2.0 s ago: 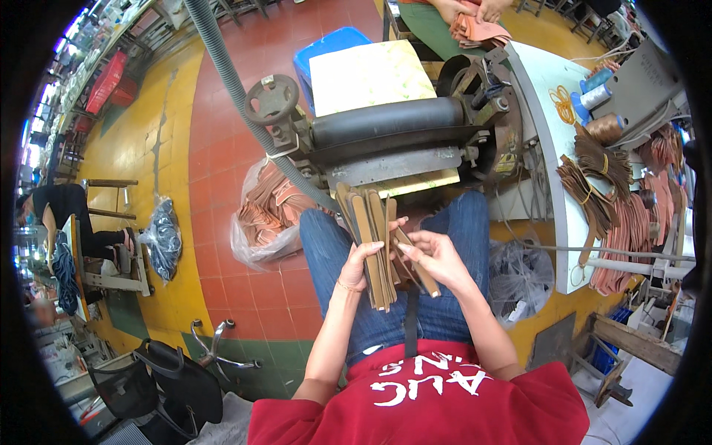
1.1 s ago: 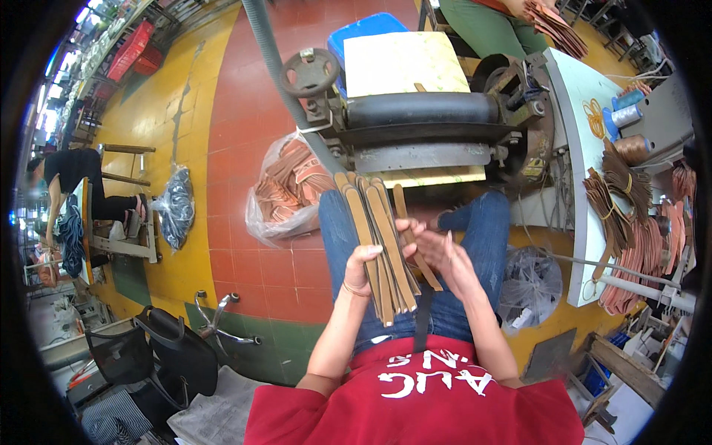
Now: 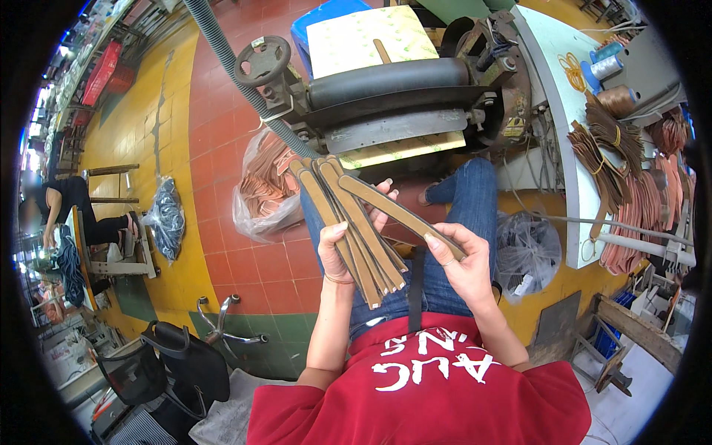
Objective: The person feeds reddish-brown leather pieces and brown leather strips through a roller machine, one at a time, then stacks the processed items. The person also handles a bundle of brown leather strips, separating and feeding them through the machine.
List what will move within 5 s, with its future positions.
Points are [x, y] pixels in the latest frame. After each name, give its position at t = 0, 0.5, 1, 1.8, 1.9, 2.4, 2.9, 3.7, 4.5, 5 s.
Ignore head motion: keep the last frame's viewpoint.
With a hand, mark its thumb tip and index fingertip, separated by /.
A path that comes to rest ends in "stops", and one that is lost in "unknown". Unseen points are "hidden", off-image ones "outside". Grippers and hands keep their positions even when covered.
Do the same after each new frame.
bundle of brown leather strips: [350, 229] [351, 219] [365, 219] [376, 209] [375, 210] [378, 212] [374, 191] [373, 210] [370, 211] [370, 201]
brown leather strip: [400, 214] [421, 162] [404, 113] [378, 49] [378, 49] [378, 49] [378, 49] hidden hidden hidden
brown leather strip: hidden hidden hidden [392, 191] [394, 188] [387, 190] [414, 155] [380, 42] stops
brown leather strip: hidden hidden hidden hidden hidden hidden hidden [388, 194] [391, 199] [426, 151]
left hand: [344, 223]/[367, 182] [351, 214]/[368, 180] [360, 216]/[382, 185] [386, 205]/[392, 178] [386, 205]/[392, 180] [389, 196]/[393, 190] [383, 178]/[390, 170] [376, 207]/[394, 173] [386, 198]/[386, 192] [380, 191]/[384, 178]
right hand: [431, 240]/[429, 232] [434, 181]/[428, 181] [420, 200]/[420, 193] [405, 219]/[411, 203] [410, 217]/[414, 203] [416, 214]/[414, 199] [436, 189]/[428, 185] [402, 229]/[408, 213] [409, 223]/[411, 201] [433, 155]/[428, 154]

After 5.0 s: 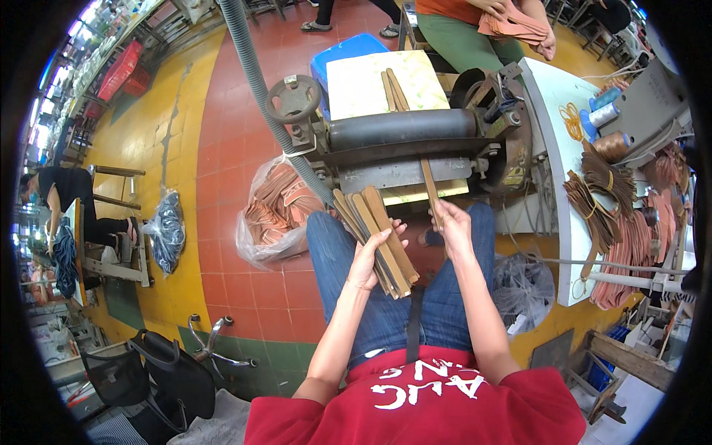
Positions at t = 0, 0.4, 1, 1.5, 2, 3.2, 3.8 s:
brown leather strip: hidden [392, 234] [398, 219] [419, 210] hidden hidden hidden
brown leather strip: hidden hidden hidden hidden [398, 234] [418, 169] hidden
left hand: [387, 232]/[391, 220] [385, 236]/[393, 216] [395, 235]/[396, 228] [401, 223]/[402, 218] [391, 235]/[394, 221] [387, 243]/[390, 239] [395, 239]/[395, 228]
right hand: [437, 200]/[433, 199] [409, 258]/[414, 245] [417, 258]/[418, 249] [430, 234]/[425, 232] [417, 234]/[419, 225] [454, 198]/[452, 191] [413, 253]/[413, 246]

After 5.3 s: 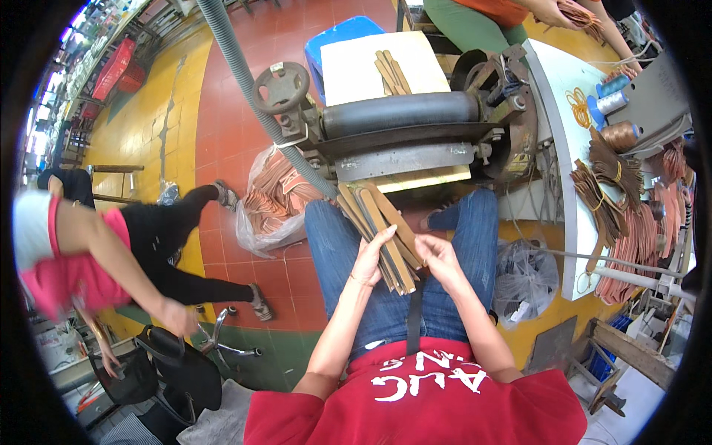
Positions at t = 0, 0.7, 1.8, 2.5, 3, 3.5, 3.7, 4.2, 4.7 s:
brown leather strip: hidden hidden hidden hidden [405, 230] [418, 186] [412, 157] hidden hidden
left hand: [392, 228]/[393, 216] [397, 222]/[394, 219] [388, 225]/[394, 201] [377, 213]/[396, 200] [396, 219]/[399, 208] [382, 217]/[386, 208] [382, 220]/[388, 209] [387, 211]/[394, 206] [394, 216]/[393, 211]
right hand: [415, 240]/[411, 231] [424, 248]/[423, 236] [430, 234]/[427, 232] [413, 232]/[420, 217] [407, 243]/[415, 238] [424, 180]/[420, 183] [433, 182]/[433, 178] [428, 216]/[425, 214] [406, 245]/[413, 234]

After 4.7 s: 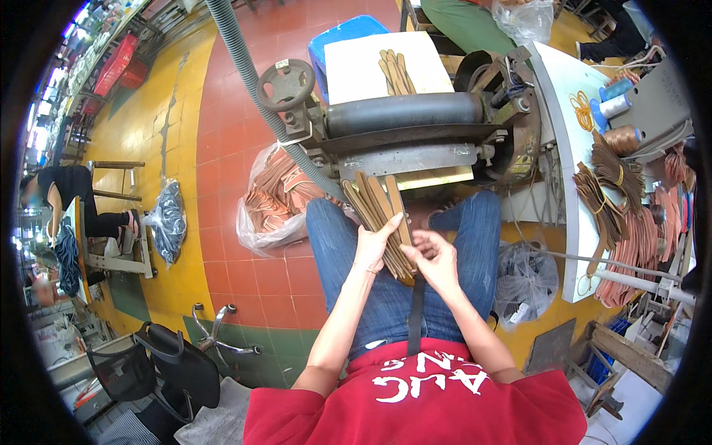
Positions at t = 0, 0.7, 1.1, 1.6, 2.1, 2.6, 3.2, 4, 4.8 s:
brown leather strip: [400, 219] [417, 151] hidden hidden hidden hidden hidden hidden hidden
brown leather strip: hidden hidden [404, 215] [428, 165] hidden hidden hidden hidden hidden
brown leather strip: hidden hidden hidden hidden [408, 216] [429, 167] hidden hidden hidden
brown leather strip: hidden hidden hidden hidden hidden [399, 226] [399, 215] [417, 79] [417, 79]
left hand: [397, 215]/[396, 211] [392, 217]/[395, 210] [399, 220]/[401, 204] [393, 224]/[391, 209] [398, 219]/[394, 215] [386, 220]/[385, 217] [395, 215]/[394, 210] [381, 211]/[384, 205] [397, 218]/[397, 210]
right hand: [408, 245]/[415, 234] [425, 198]/[445, 184] [423, 243]/[420, 238] [435, 174]/[439, 172] [432, 237]/[425, 235] [444, 171]/[437, 173] [421, 248]/[423, 229] [408, 223]/[426, 204] [412, 248]/[418, 229]

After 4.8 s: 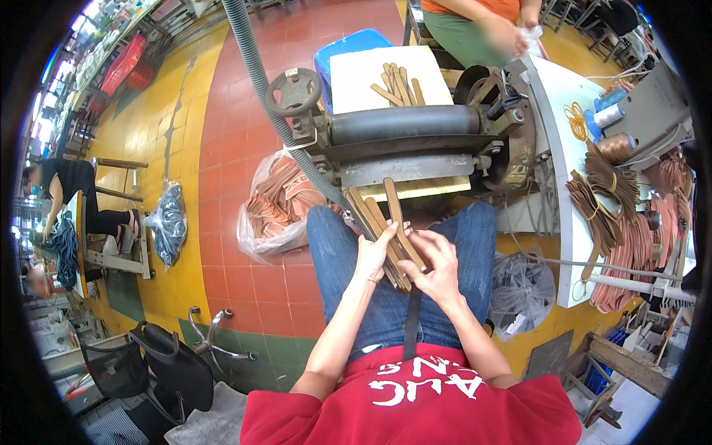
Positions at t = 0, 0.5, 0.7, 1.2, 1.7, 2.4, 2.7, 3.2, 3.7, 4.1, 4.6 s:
bundle of brown leather strips: [377, 236] [380, 236] [378, 237] [379, 237] [383, 236] [412, 278] [414, 269] [384, 232] [391, 229] [393, 226] [383, 226]
brown leather strip: [399, 225] [422, 191] [420, 165] hidden hidden hidden hidden hidden hidden hidden hidden
brown leather strip: hidden hidden [389, 232] [414, 211] hidden hidden hidden hidden hidden hidden hidden
brown leather strip: hidden hidden hidden hidden hidden hidden hidden [391, 235] [402, 225] [404, 221] [426, 174]
left hand: [396, 225]/[396, 218] [387, 219]/[394, 209] [383, 220]/[392, 208] [388, 218]/[394, 211] [399, 225]/[402, 216] [422, 276]/[426, 280] [406, 261]/[430, 273] [387, 233]/[400, 228] [401, 233]/[404, 229] [404, 230]/[406, 228] [385, 219]/[398, 217]
right hand: [410, 254]/[416, 236] [428, 202]/[426, 200] [431, 186]/[439, 180] [429, 241]/[429, 235] [415, 251]/[411, 247] [415, 245]/[417, 214] [407, 233]/[418, 203] [548, 441]/[550, 407] [550, 435]/[543, 413] [425, 252]/[431, 236] [435, 185]/[431, 188]

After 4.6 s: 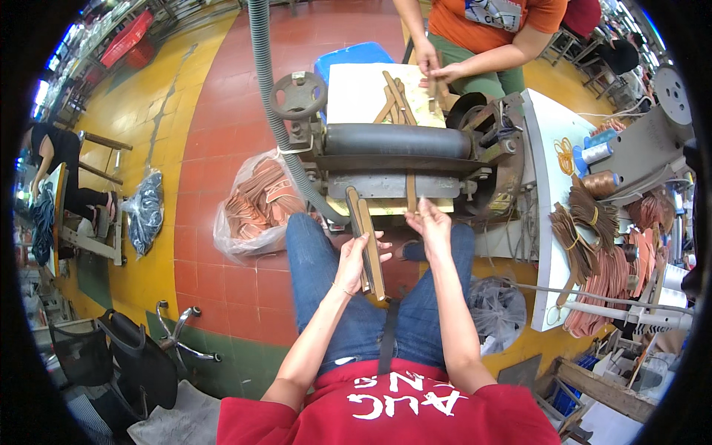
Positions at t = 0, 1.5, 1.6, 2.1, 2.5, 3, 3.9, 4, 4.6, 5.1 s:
brown leather strip: hidden [385, 234] [408, 225] hidden hidden hidden hidden hidden hidden hidden
brown leather strip: hidden hidden hidden [372, 248] [405, 218] hidden hidden hidden hidden hidden
brown leather strip: hidden hidden hidden hidden hidden hidden [375, 229] [400, 209] [401, 217] hidden
left hand: [368, 233]/[380, 233] [378, 242]/[388, 237] [368, 237]/[377, 231] [366, 245]/[371, 238] [359, 237]/[366, 229] [369, 244]/[378, 236] [374, 246]/[382, 241] [368, 241]/[376, 233] [374, 248]/[386, 244] [372, 242]/[383, 234]
right hand: [420, 205]/[415, 207] [395, 266]/[395, 263] [408, 256]/[405, 256] [405, 235]/[403, 232] [413, 235]/[408, 235] [386, 278]/[381, 276] [392, 260]/[391, 256] [401, 244]/[399, 242] [405, 242]/[398, 239] [380, 276]/[375, 273]

